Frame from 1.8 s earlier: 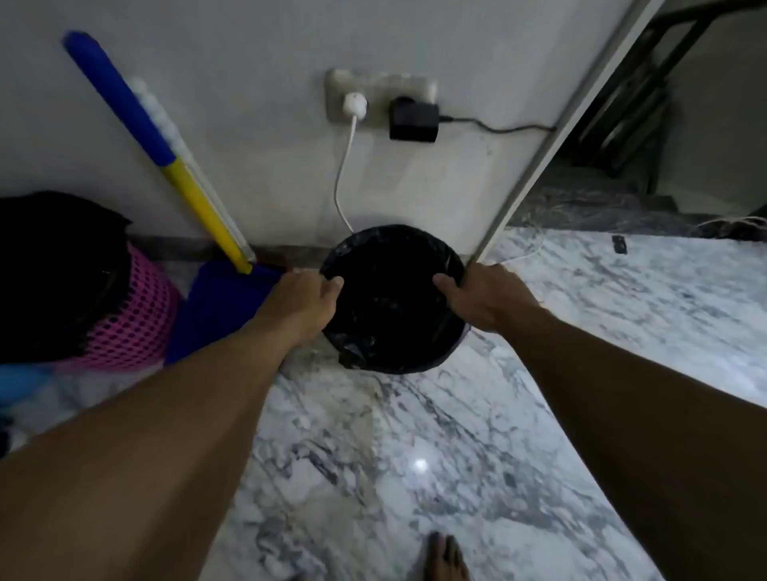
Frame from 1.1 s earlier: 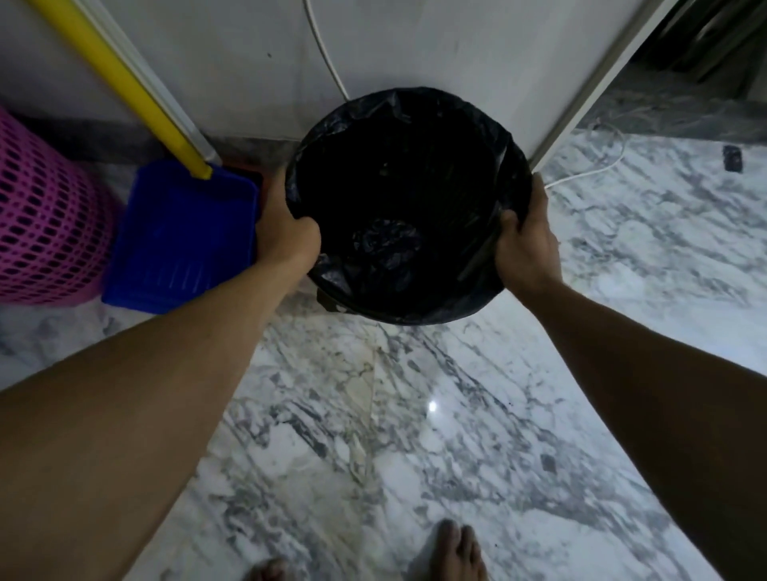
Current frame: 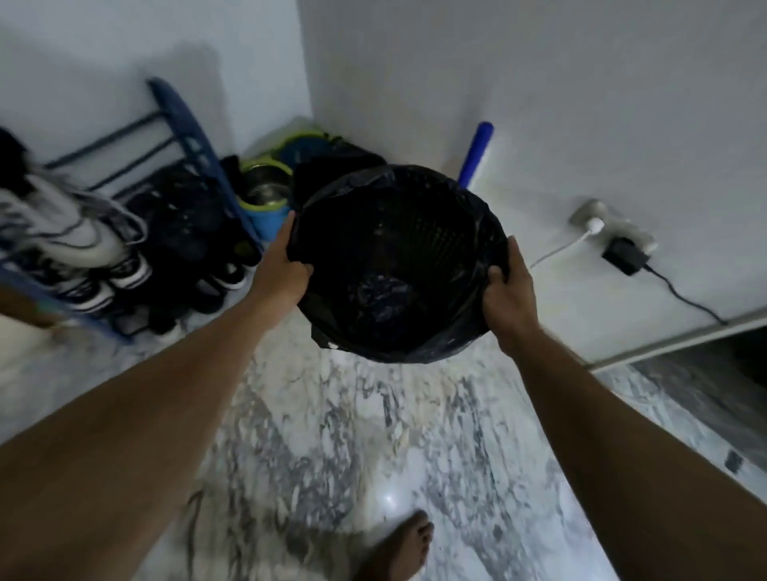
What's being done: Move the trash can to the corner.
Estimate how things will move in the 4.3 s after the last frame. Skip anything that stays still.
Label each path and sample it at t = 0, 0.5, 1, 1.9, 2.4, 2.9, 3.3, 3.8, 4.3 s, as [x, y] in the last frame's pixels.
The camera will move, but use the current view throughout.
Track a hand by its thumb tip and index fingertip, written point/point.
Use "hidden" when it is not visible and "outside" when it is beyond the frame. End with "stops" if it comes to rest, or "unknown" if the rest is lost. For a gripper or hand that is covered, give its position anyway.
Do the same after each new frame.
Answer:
black trash can with liner: [397, 264] outside hidden hidden hidden hidden hidden hidden hidden
left hand: [307, 271]/[294, 213] outside unknown
right hand: [495, 268]/[510, 237] [117, 136]/[116, 76] unknown

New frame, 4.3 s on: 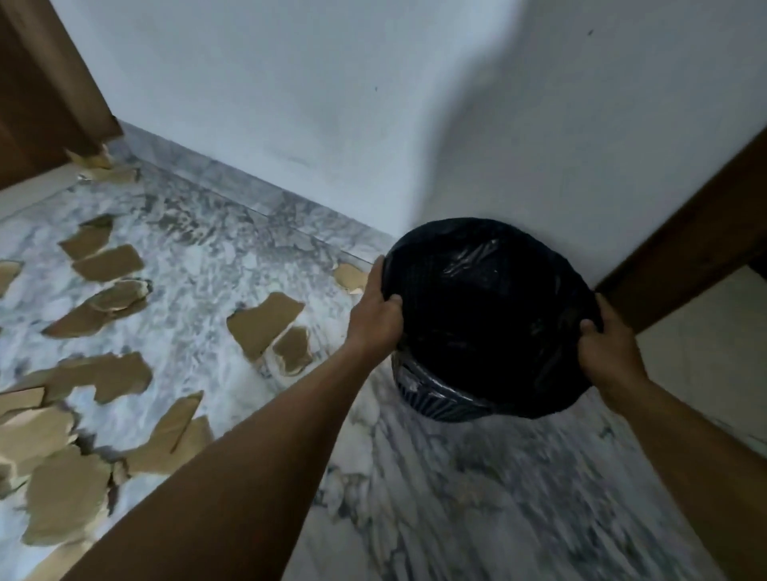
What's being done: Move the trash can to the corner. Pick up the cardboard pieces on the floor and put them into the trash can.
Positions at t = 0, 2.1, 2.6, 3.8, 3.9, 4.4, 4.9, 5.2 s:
black trash can with liner: [485, 319] [463, 314] stops
bunch of torn cardboard pieces: hidden hidden [130, 456] [4, 529] outside [12, 535] [162, 356] [355, 202]
left hand: [393, 302]/[385, 253] [148, 422]/[104, 392] [44, 470]/[22, 458] outside outside outside [139, 347]/[83, 317] [352, 158]/[289, 93]
right hand: [586, 317]/[585, 286] [250, 324]/[269, 289] [113, 444]/[139, 413] outside outside outside/[22, 464] [150, 318]/[192, 271] [383, 121]/[423, 70]

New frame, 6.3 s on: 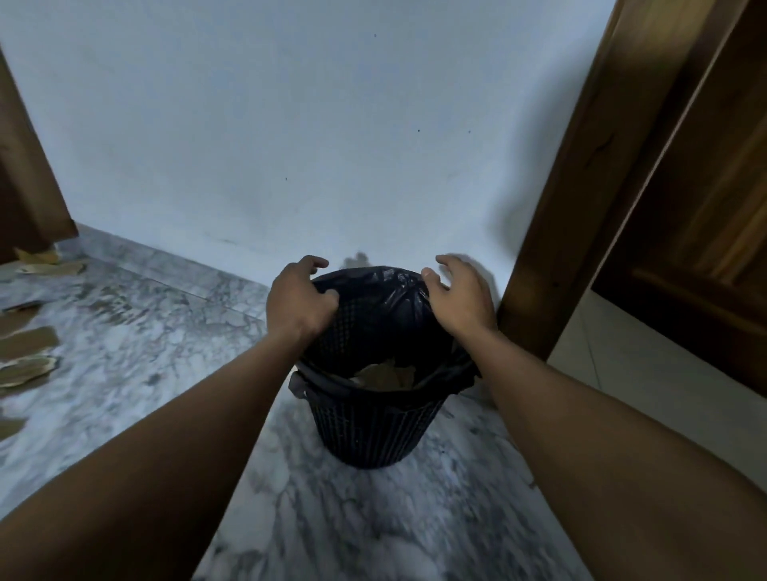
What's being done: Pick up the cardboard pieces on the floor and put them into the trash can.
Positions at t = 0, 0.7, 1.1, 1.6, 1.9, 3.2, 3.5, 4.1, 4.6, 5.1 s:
black trash can with liner: [379, 365] [305, 359] [142, 374] [89, 390] [111, 380] stops
left hand: [332, 291]/[329, 264] [194, 358]/[219, 329] outside outside outside unknown
right hand: [429, 268]/[437, 258] [389, 324]/[397, 301] [236, 329]/[231, 322] [113, 309]/[156, 270] outside unknown

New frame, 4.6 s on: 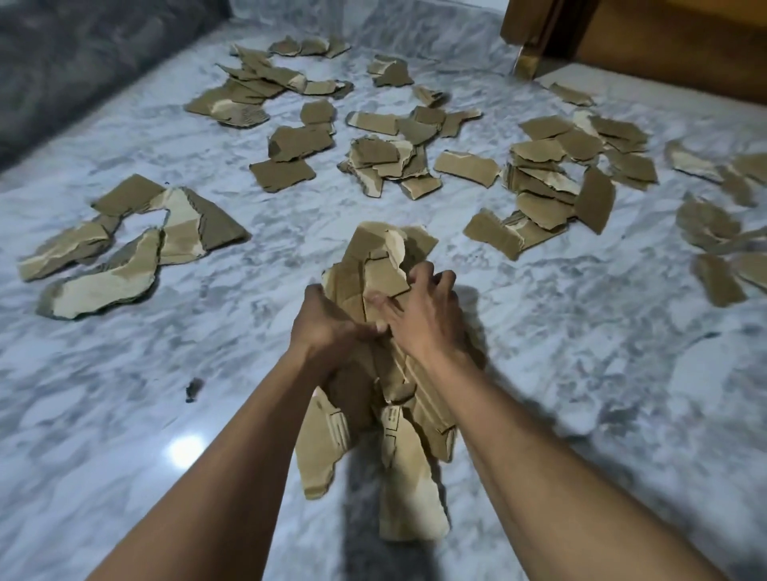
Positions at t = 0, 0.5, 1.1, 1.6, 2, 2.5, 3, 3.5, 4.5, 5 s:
bunch of large torn cardboard pieces: [383, 335] [434, 331] outside outside outside stops
handful of brown cardboard scraps: hidden hidden hidden hidden hidden hidden outside [756, 193] outside outside
left hand: [389, 321]/[350, 307] [446, 327]/[395, 251] outside unknown
right hand: [370, 292]/[415, 277] [459, 271]/[493, 239] unknown

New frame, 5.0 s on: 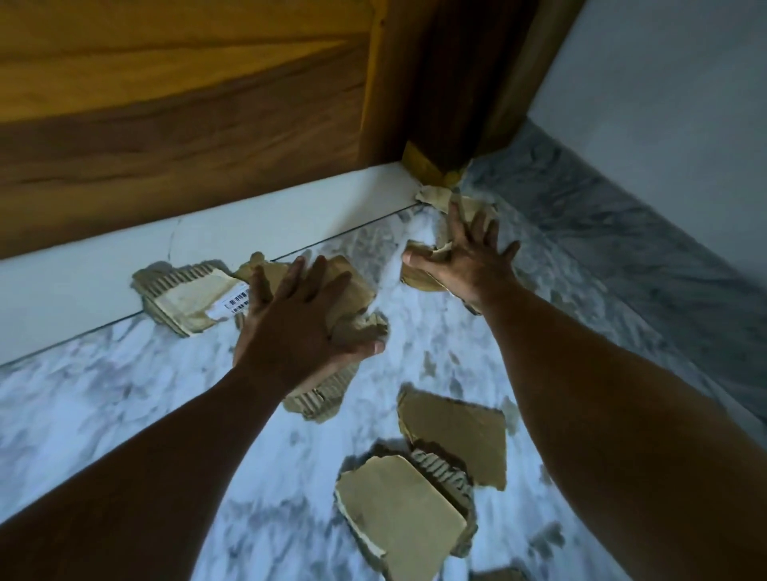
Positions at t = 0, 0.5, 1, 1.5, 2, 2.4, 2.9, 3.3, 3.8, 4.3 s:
handful of brown cardboard scraps: [318, 317] [285, 384] outside outside outside outside hidden hidden hidden hidden
handful of small cardboard scraps: [443, 252] [437, 372] outside outside outside outside hidden hidden hidden hidden
left hand: [382, 341]/[349, 264] [355, 418]/[318, 326] outside outside outside unknown
right hand: [405, 254]/[457, 200] [389, 384]/[408, 325] outside outside outside unknown

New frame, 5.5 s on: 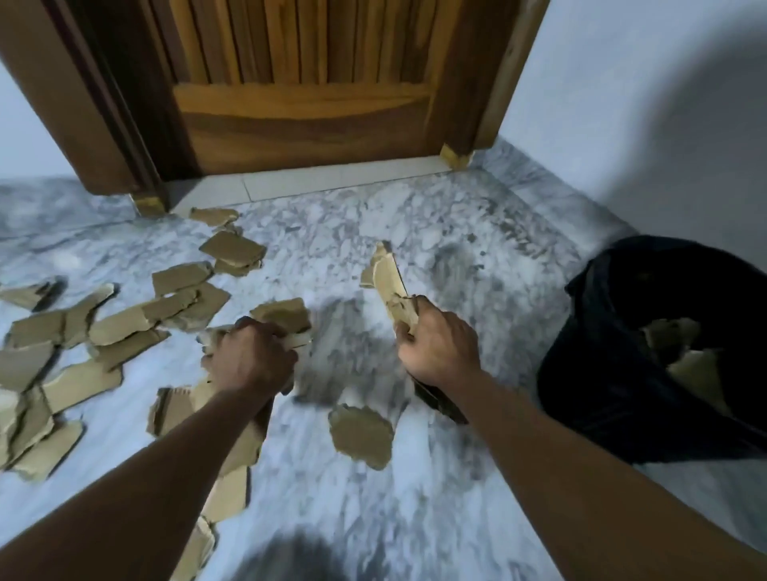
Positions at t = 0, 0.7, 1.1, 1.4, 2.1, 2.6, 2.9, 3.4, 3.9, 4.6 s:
handful of torn cardboard pieces: [252, 359] [766, 323] [705, 333] [705, 333] hidden hidden hidden hidden hidden hidden
handful of torn cardboard pieces: [410, 323] outside [679, 368] [679, 368] hidden hidden hidden hidden hidden hidden
stack of brown cardboard scraps: hidden hidden hidden [187, 417] [84, 358] [58, 360] [58, 379] [50, 406] [74, 421] [558, 161]
small stack of cardboard scraps: hidden hidden hidden hidden [240, 299] [178, 293] [192, 331] [193, 330] [202, 370] [641, 214]
left hand: [285, 358]/[289, 342] outside/[762, 220] [541, 213]/[531, 220] [318, 327]/[292, 302] [145, 365]/[64, 305] [120, 354]/[51, 331] [112, 385]/[35, 356] [105, 398]/[20, 387] [119, 414]/[46, 388] [581, 129]/[508, 90]
right hand: [399, 319]/[408, 303] outside [677, 235]/[687, 224] [404, 329]/[422, 295] [189, 347]/[196, 284] [148, 313]/[169, 292] [168, 365]/[194, 337] [145, 356]/[171, 304] [185, 369]/[199, 329] [628, 193]/[656, 154]

